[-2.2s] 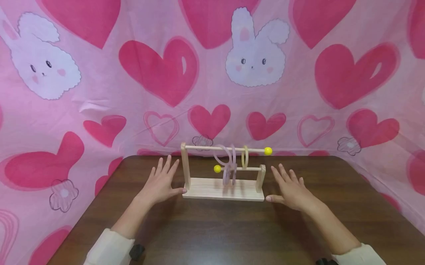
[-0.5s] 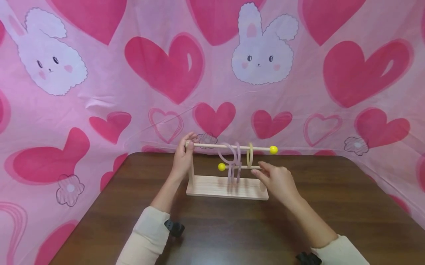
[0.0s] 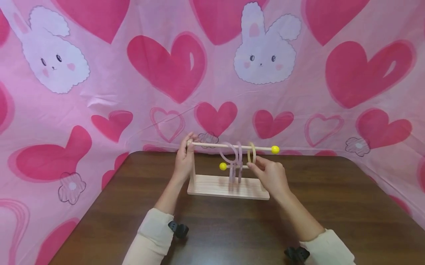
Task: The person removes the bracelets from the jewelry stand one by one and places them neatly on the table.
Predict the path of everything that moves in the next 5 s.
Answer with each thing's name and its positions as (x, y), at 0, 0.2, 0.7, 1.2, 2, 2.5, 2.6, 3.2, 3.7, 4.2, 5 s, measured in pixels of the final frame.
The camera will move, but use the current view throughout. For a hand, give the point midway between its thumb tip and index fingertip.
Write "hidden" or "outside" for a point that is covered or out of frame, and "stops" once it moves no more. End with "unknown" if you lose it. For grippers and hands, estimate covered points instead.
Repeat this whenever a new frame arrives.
yellow bangle: (252, 155) (251, 155) (252, 154) (252, 153) (260, 149) (266, 149) (267, 148) (273, 148) (280, 150) (286, 148) (271, 150)
right hand: (250, 162) (250, 161) (254, 160) (258, 158) (266, 155) (274, 154) (275, 154) (281, 154) (287, 155) (294, 154) (282, 156)

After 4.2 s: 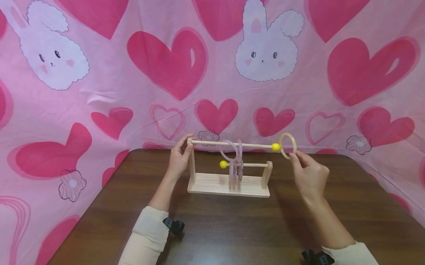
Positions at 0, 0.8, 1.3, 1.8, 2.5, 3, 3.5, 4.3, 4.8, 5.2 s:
yellow bangle: (288, 146) (272, 148) (251, 166) (232, 185) (220, 199) (213, 213) (208, 223) stops
right hand: (295, 152) (284, 155) (264, 168) (242, 183) (230, 199) (223, 213) (218, 221) (215, 225) stops

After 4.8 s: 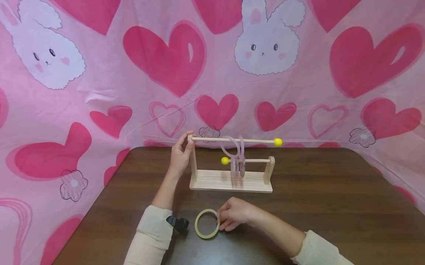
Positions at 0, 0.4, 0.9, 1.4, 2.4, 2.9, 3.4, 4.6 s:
right hand: (218, 222) (218, 221) (220, 218) (224, 203) (240, 173) (248, 158) (244, 153) (245, 151)

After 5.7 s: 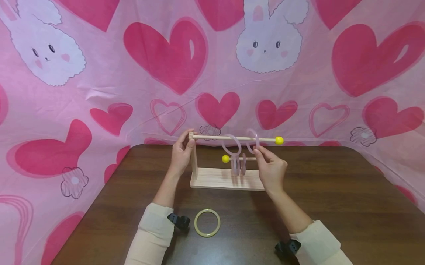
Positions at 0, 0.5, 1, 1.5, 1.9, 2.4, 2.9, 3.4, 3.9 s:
pale purple bangle: (252, 141) (257, 142) (269, 140) (277, 139) (283, 139) (291, 138) (293, 136) (286, 138) (273, 144)
right hand: (257, 148) (262, 148) (273, 146) (281, 144) (287, 144) (296, 143) (300, 142) (294, 143) (284, 148)

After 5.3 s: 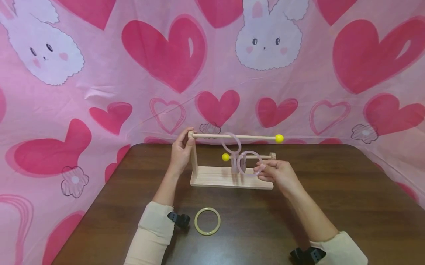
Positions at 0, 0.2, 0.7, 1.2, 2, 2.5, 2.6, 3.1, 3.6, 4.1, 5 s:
pale purple bangle: (250, 163) (247, 168) (243, 177) (240, 191) (236, 216) (235, 220) (235, 220) (235, 225) stops
right hand: (259, 166) (257, 169) (253, 176) (248, 189) (244, 211) (244, 215) (245, 215) (243, 212) (242, 203) (242, 178) (244, 151)

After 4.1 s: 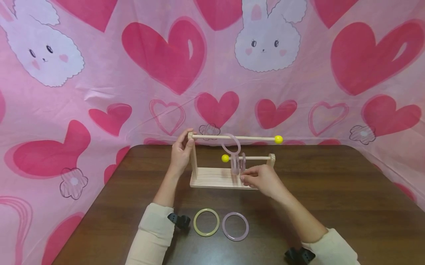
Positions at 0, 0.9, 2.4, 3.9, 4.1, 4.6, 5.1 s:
pale purple bangle: (230, 144) (230, 144) (229, 144) (240, 140) (242, 140) (248, 140) (256, 139)
right hand: (241, 179) (243, 152) (235, 147) (243, 146) (245, 146) (253, 145) (259, 144)

